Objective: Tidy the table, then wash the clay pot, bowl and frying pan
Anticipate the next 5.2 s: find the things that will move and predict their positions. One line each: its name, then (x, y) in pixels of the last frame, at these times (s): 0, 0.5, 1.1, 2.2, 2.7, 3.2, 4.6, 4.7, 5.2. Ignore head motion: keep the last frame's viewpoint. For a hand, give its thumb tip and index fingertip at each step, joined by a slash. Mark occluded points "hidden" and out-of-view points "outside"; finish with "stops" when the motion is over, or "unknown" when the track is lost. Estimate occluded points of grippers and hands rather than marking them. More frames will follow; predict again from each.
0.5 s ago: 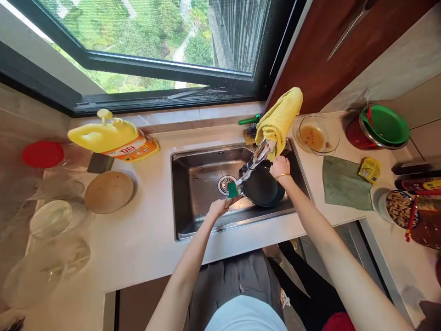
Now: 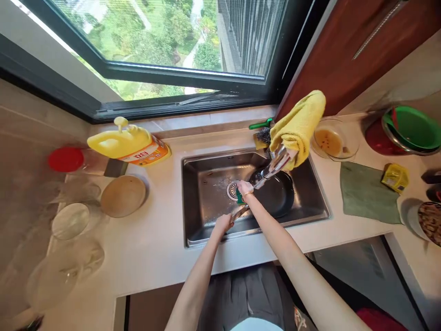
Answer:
black frying pan: (273, 193) (268, 191) (261, 194) stops
yellow and green sponge: (239, 196) (236, 194) (233, 192) (247, 189) (245, 189) hidden hidden (258, 220) (258, 223)
left hand: (232, 223)/(232, 218) (235, 223)/(234, 219) (219, 224)/(219, 219) (235, 196)/(236, 191) (236, 191)/(240, 187) (233, 201)/(234, 195) (227, 190)/(237, 183) (226, 188)/(236, 182) (230, 188)/(241, 181)
right hand: (233, 183)/(234, 181) (228, 189)/(229, 187) (220, 197)/(219, 199) (248, 197)/(250, 189) unknown

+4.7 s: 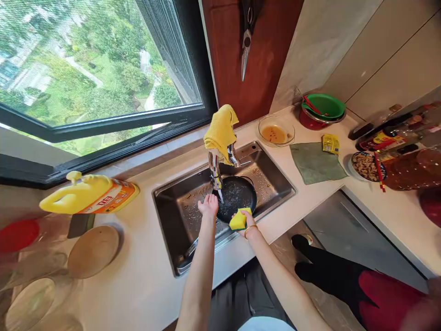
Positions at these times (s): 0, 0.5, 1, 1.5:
left hand: (202, 203)/(211, 194) (206, 201)/(215, 192) (202, 214)/(208, 207) (209, 202)/(219, 195)

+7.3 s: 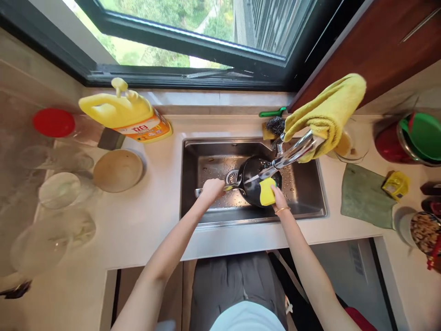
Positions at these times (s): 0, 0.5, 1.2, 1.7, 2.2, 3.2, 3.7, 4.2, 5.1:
black frying pan: (259, 180) (272, 182) (272, 185) (270, 184) (261, 181) (248, 196) (261, 186) (255, 180) (256, 180)
yellow and green sponge: (267, 191) (270, 198) (242, 178) (242, 187) (268, 206) (258, 205) (260, 206) (265, 200) (225, 204)
left hand: (224, 193)/(222, 190) (243, 187)/(242, 185) (235, 189)/(231, 185) (226, 190)/(222, 186) (221, 184)/(216, 181) (219, 180)/(216, 178) (217, 184)/(219, 172) (210, 193)/(211, 185) (216, 194)/(215, 186)
right hand: (270, 184)/(268, 184) (277, 194)/(274, 191) (250, 181)/(247, 178) (249, 193)/(244, 189) (274, 211)/(272, 203) (268, 212)/(266, 203) (268, 211)/(267, 201) (269, 197)/(272, 192) (229, 213)/(222, 207)

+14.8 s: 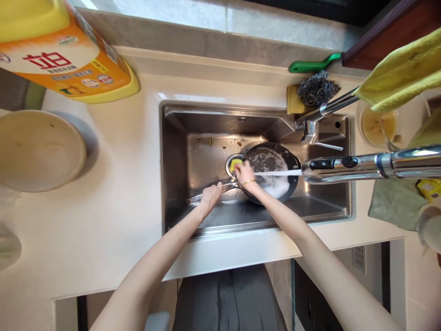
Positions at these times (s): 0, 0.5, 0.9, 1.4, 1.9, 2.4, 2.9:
black frying pan: (269, 173) (269, 173) (267, 174) (268, 173) (267, 174) (280, 172) (285, 172)
yellow and green sponge: (236, 165) (238, 160) (258, 203) (272, 182) (252, 164) (252, 180) (269, 178)
left hand: (218, 189)/(218, 188) (218, 189)/(219, 188) (217, 189)/(218, 188) (218, 189)/(219, 188) (222, 191)/(220, 187) (239, 182)/(238, 183) (240, 183)/(239, 184)
right hand: (237, 167)/(236, 167) (241, 163)/(239, 163) (262, 208)/(264, 207) (274, 179)/(273, 175) (253, 166)/(251, 157) (255, 179)/(250, 168) (272, 178)/(269, 167)

